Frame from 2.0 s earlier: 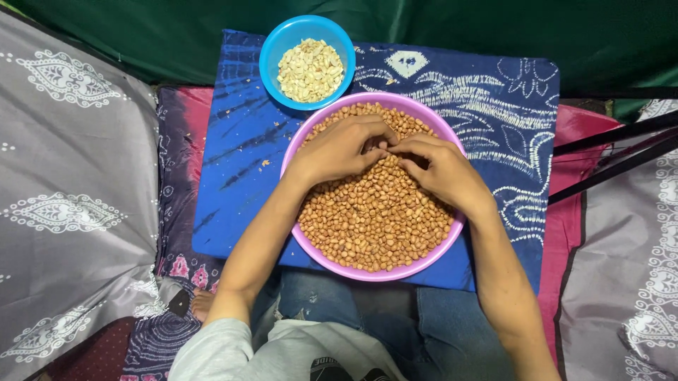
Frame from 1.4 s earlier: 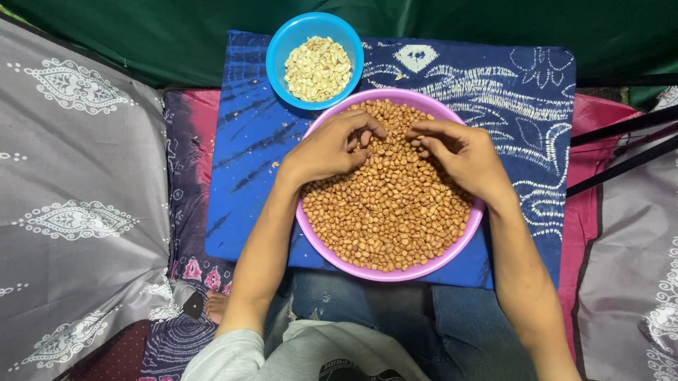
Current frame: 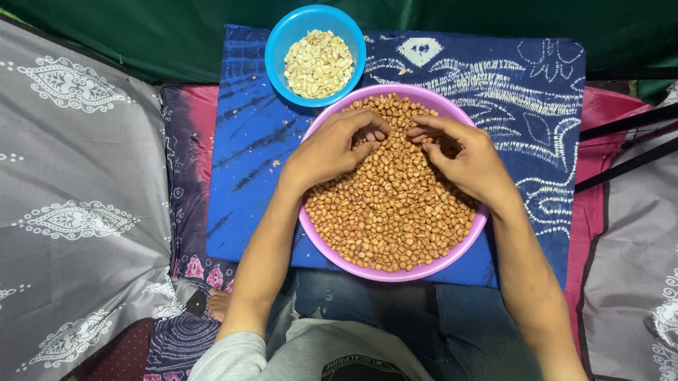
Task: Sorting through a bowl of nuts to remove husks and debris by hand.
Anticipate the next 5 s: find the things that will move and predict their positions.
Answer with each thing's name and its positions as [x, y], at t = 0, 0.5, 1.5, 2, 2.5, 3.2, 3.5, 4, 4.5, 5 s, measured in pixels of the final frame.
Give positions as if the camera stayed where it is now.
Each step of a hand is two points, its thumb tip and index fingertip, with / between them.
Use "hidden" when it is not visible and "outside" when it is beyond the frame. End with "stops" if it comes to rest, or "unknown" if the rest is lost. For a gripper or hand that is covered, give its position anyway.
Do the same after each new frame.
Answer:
left hand: [372, 147]/[388, 132] [372, 147]/[386, 130] [394, 153]/[397, 148] [398, 158]/[397, 154] [401, 160]/[401, 149] [403, 159]/[410, 150] [402, 162]/[408, 152] [404, 159]/[404, 147] [399, 150]/[402, 146] [402, 151]/[406, 146]
right hand: [431, 150]/[415, 119] [439, 145]/[417, 119] [404, 157]/[405, 145] [406, 157]/[408, 150] [406, 152]/[412, 147] [405, 151]/[415, 137] [405, 155]/[414, 138] [406, 154]/[406, 148] [412, 148]/[414, 149] [411, 145]/[415, 145]

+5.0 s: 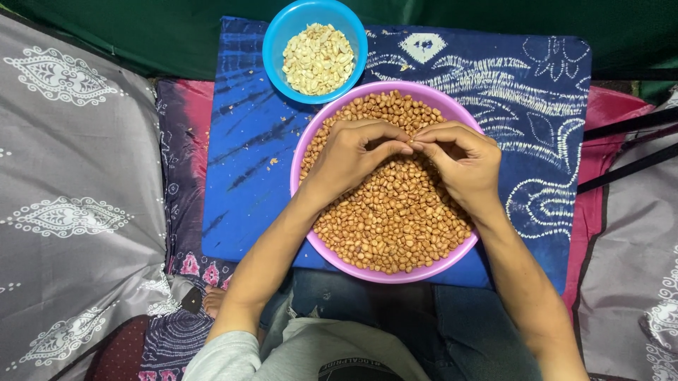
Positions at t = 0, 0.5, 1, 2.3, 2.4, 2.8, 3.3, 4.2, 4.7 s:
left hand: [407, 148]/[410, 142] [402, 141]/[409, 138] [389, 144]/[398, 141] [404, 150]/[409, 134] [405, 149]/[409, 137] [404, 150]/[410, 141] [409, 152]/[413, 138] [408, 150]/[413, 141] [404, 148]/[409, 141]
right hand: [416, 141]/[420, 141] [411, 146]/[419, 139] [415, 145]/[421, 132] [411, 144]/[416, 134] [412, 142]/[416, 138] [412, 141]/[414, 139] [415, 140]/[428, 123] stops

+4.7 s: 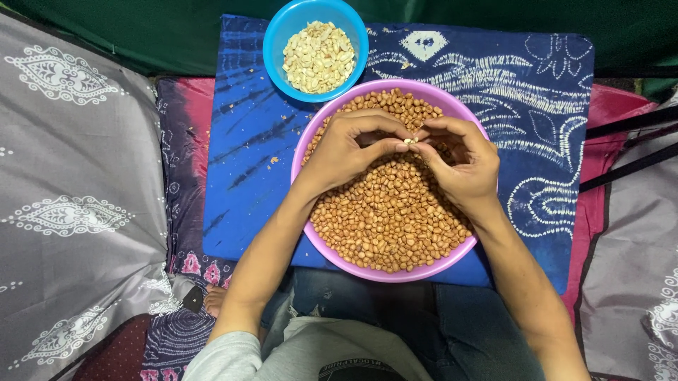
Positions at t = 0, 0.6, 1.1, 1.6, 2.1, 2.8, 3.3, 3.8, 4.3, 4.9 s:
left hand: [405, 146]/[409, 139] [402, 155]/[404, 145] [402, 155]/[404, 144] [403, 156]/[402, 150] [385, 141]/[387, 133] [332, 78]/[336, 61] [335, 132]/[331, 110] [378, 129]/[361, 87] [310, 117]/[322, 77] [319, 124]/[342, 94]
right hand: [416, 142]/[431, 122] [411, 151]/[418, 139] [408, 151]/[414, 143] [413, 150]/[420, 142] [396, 140]/[397, 130] [375, 70]/[367, 62] [400, 156]/[365, 146] [415, 156]/[394, 142] [409, 160]/[396, 141] [370, 140]/[356, 130]

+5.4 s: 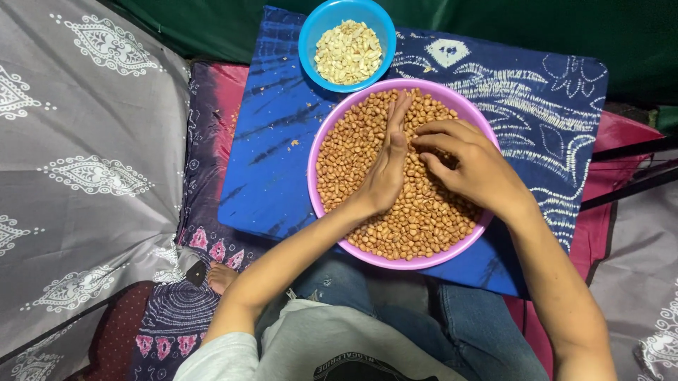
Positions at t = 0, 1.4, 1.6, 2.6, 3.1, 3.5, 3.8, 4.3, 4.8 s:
small peanut: hidden [435, 131] [438, 131] [433, 137] [433, 138] [430, 139] [428, 144] [426, 137] [423, 132]
left hand: [397, 131]/[410, 91] [427, 128]/[438, 105] [432, 126]/[449, 91] [428, 137]/[430, 113] [429, 143]/[433, 122] [428, 147]/[430, 127] [424, 153]/[429, 132] [420, 143]/[427, 126] [419, 136]/[423, 122]
right hand: [427, 160]/[417, 145] [435, 148]/[444, 127] [436, 145]/[445, 127] [430, 144]/[435, 144] [433, 142]/[434, 143] [436, 143]/[435, 144] [434, 147]/[436, 147] [441, 144]/[440, 142] [439, 150]/[439, 145]

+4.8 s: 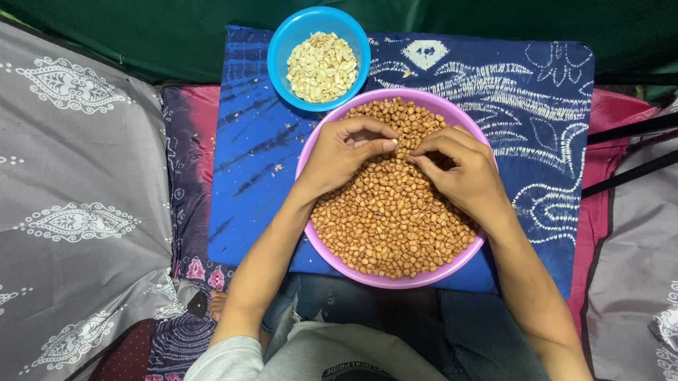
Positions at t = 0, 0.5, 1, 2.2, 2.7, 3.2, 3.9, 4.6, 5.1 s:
small peanut: [395, 143] [401, 148] [406, 153] [406, 152] stops
left hand: [391, 147]/[394, 132] [401, 164]/[400, 135] [401, 160]/[402, 138] [401, 156]/[402, 148] [399, 151]/[404, 146] [402, 154]/[404, 146] [405, 147]/[403, 136] [402, 150]/[404, 140] [398, 150]/[402, 144]
right hand: [416, 158]/[414, 154] [406, 164]/[411, 156] [408, 156]/[408, 149] [397, 162]/[404, 144] [404, 159]/[412, 145] [406, 157]/[412, 142] [412, 145]/[411, 145] [412, 148]/[428, 129] [416, 148]/[439, 126]

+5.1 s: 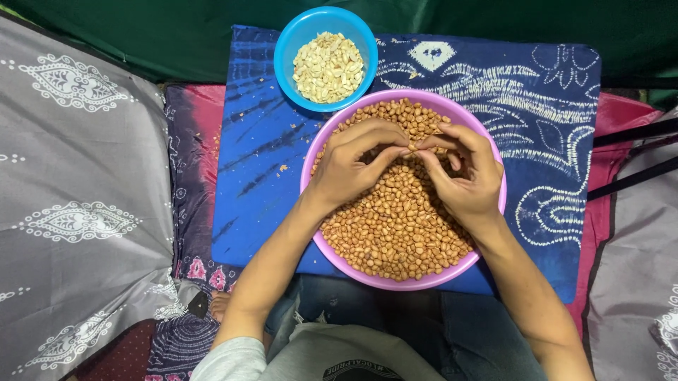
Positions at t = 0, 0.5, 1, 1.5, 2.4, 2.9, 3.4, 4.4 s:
left hand: [403, 149]/[407, 144] [405, 156]/[411, 153] [407, 161]/[406, 158] [405, 156]/[407, 158] [404, 157]/[411, 148] [402, 158]/[412, 156] [406, 151]/[414, 149] [403, 161]/[409, 157]
right hand: [421, 148]/[445, 126] [423, 153]/[447, 129] [417, 155]/[443, 127] [418, 154]/[442, 128] [419, 157]/[426, 151] [417, 157]/[420, 157] [415, 156]/[420, 143] [418, 161]/[423, 161]

